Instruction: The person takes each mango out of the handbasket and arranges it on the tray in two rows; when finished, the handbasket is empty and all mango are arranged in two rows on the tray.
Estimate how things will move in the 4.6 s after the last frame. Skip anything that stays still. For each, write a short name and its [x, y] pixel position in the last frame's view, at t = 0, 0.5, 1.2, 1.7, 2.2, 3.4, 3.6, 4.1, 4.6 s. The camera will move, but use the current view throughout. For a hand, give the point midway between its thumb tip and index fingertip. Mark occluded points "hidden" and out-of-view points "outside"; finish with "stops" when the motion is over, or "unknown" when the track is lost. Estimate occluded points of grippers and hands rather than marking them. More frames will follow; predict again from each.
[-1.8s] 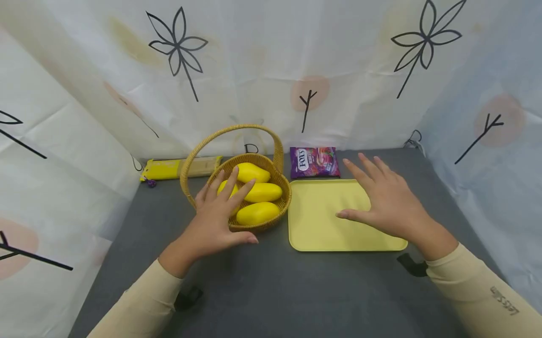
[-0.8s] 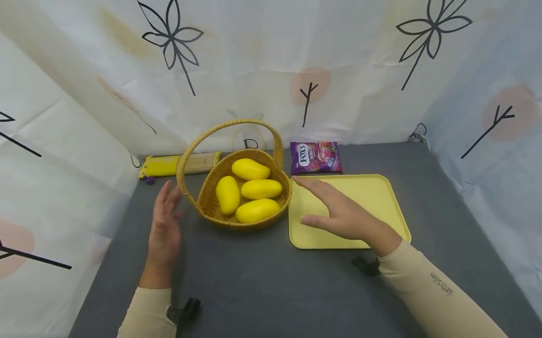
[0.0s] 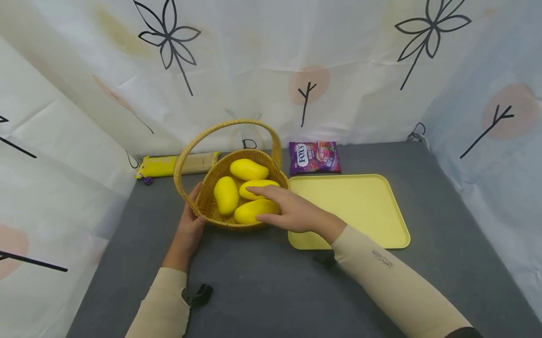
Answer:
yellow mango: [255, 211] [249, 213] [244, 203] [256, 191] [289, 183] [324, 192] [326, 192] [321, 189] [320, 189]
right hand: [250, 204] [242, 213] [242, 201] [259, 187] [295, 179] [330, 183] [327, 185] [323, 183] [323, 182]

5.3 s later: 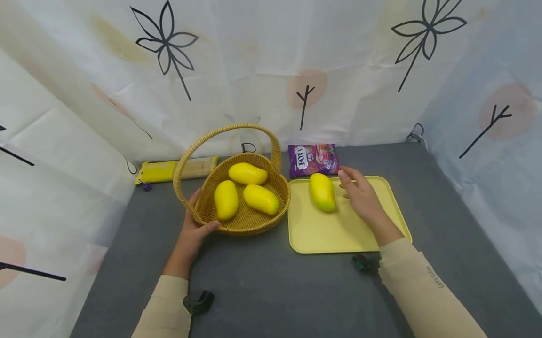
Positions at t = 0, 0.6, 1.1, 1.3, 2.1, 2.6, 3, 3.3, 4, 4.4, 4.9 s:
yellow mango: [261, 199] [261, 199] [261, 199] [261, 199] [261, 199] [255, 202] [253, 202] [252, 198] [255, 188] [271, 185] [300, 188]
right hand: [339, 170] [339, 161] [303, 178] [284, 184] [248, 187] [244, 194] [246, 200] [246, 196] [253, 184] [269, 181] [300, 185]

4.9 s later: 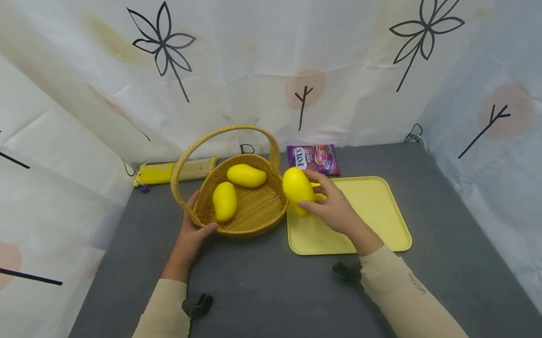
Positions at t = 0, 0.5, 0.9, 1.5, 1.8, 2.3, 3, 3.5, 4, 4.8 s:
yellow mango: [299, 190] [332, 184] [348, 185] [352, 190] stops
right hand: [299, 186] [334, 179] [352, 178] [354, 182] [353, 182] [354, 181] [361, 176] [369, 163] [354, 161] [278, 189]

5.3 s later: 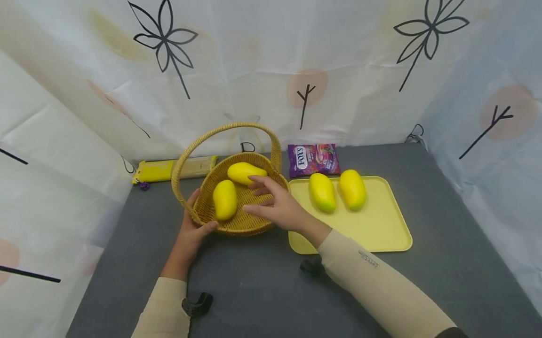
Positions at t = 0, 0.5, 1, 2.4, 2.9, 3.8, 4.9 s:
yellow mango: [246, 174] [246, 174] [246, 174] [239, 183] [238, 174] [248, 181] [295, 207]
right hand: [245, 192] [239, 180] [237, 173] [240, 184] [240, 175] [252, 184] [299, 212]

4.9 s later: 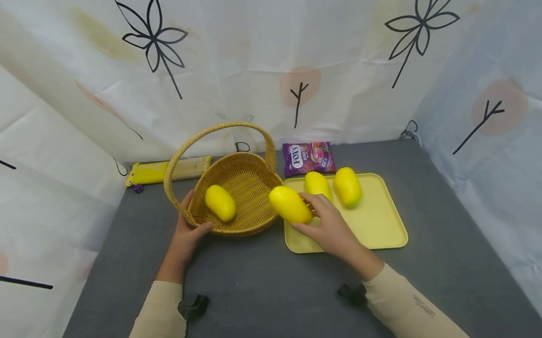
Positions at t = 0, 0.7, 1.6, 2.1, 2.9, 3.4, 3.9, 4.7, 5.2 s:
yellow mango: [290, 206] [314, 222] [317, 223] stops
right hand: [294, 211] [317, 226] [321, 229] [322, 229] [323, 231] [326, 218] [320, 193] [259, 195] [224, 198]

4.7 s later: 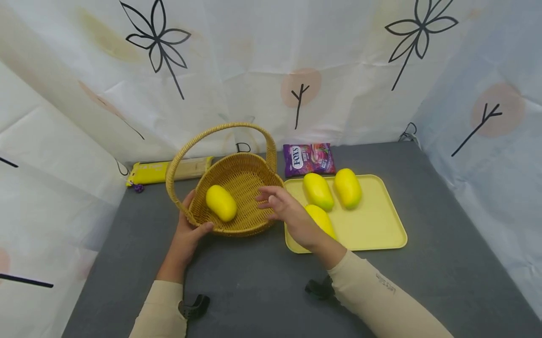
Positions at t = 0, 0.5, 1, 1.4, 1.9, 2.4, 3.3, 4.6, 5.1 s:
yellow mango: [221, 203] [221, 203] [221, 203] [214, 209] [217, 214] [217, 215] [221, 196] [307, 195] [333, 204]
right hand: [260, 195] [225, 198] [218, 195] [213, 210] [213, 216] [214, 215] [223, 194] [313, 194] [338, 205]

